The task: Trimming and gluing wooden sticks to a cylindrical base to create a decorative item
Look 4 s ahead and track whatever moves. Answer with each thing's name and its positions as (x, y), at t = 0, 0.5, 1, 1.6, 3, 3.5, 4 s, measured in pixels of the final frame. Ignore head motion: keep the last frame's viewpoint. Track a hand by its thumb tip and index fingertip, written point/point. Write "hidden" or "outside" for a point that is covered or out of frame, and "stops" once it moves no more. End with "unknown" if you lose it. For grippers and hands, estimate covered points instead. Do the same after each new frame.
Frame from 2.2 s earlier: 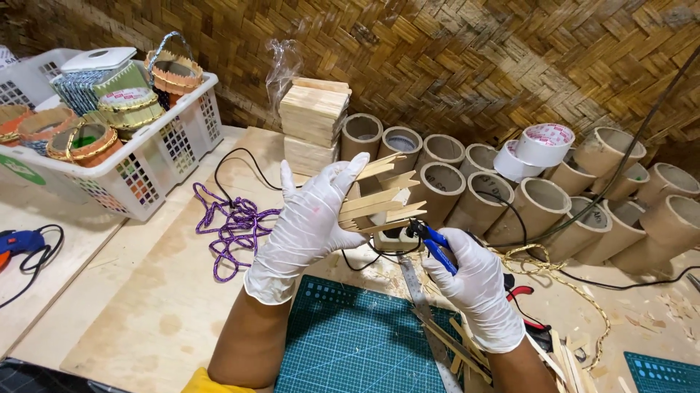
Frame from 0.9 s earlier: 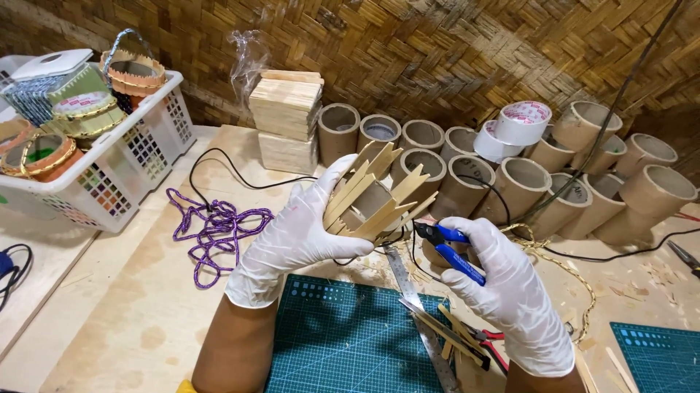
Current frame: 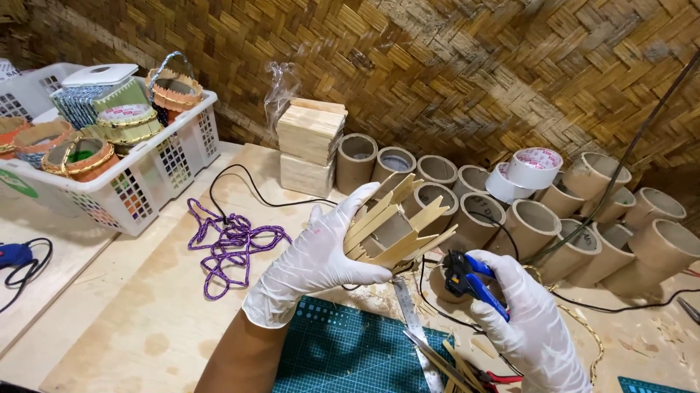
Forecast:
cardboard cylinder with wooden sticks: (390, 227) (387, 219) (383, 218) (392, 220) (416, 302) (406, 280) (389, 262)
blue-handled cutters: (476, 279) (478, 280) (481, 292) (436, 304) (441, 334) hidden hidden
left hand: (389, 278)/(378, 183) (391, 263)/(370, 168) (374, 246)/(372, 178) (394, 265)/(383, 176) (393, 339)/(408, 270) (384, 320)/(393, 251) (374, 301)/(384, 219)
right hand: (473, 298)/(469, 255) (475, 296)/(468, 255) (482, 316)/(465, 264) (449, 327)/(440, 298) (446, 354)/(442, 319) (450, 278)/(458, 265) unknown

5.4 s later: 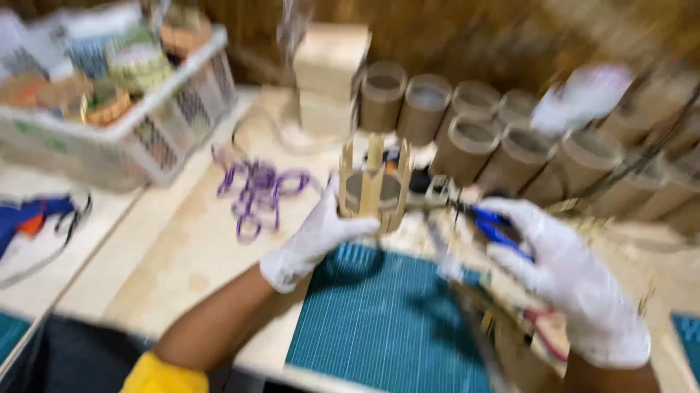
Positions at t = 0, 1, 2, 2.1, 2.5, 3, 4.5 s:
cardboard cylinder with wooden sticks: (373, 194) (381, 251) (383, 250) (382, 253) (382, 255) (382, 254) (377, 250)
blue-handled cutters: (488, 224) (443, 261) (436, 265) (436, 267) (440, 268) (440, 266) (425, 247)
left hand: (380, 229)/(363, 171) (382, 283)/(374, 219) (381, 287)/(372, 219) (381, 288)/(370, 219) (382, 288)/(371, 221) (382, 289)/(370, 222) (382, 282)/(365, 217)
right hand: (487, 254)/(481, 210) (444, 283)/(444, 245) (441, 292)/(444, 250) (442, 293)/(446, 250) (444, 294)/(448, 252) (446, 296)/(449, 250) (448, 260)/(429, 233)

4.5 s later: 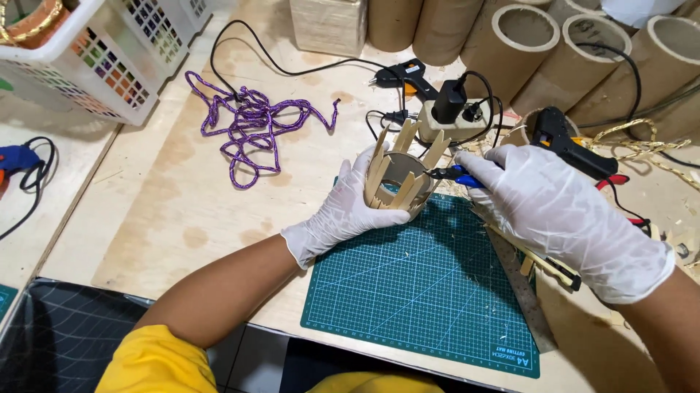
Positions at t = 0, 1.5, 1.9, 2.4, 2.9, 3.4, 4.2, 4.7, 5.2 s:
cardboard cylinder with wooden sticks: (400, 181) (397, 167) (397, 171) (400, 171) (398, 171) (398, 174) (396, 172) (397, 174) (394, 168)
blue-handled cutters: (459, 176) (448, 176) (459, 177) (456, 173) (454, 173) (452, 172) (448, 170) (447, 168) (438, 158)
right hand: (488, 190)/(465, 158) (449, 189)/(448, 159) (456, 190)/(461, 163) (463, 189)/(471, 168) (462, 190)/(473, 170) (468, 186)/(471, 167) (464, 184)/(469, 170) (463, 177)/(469, 165) (447, 177)/(461, 151)

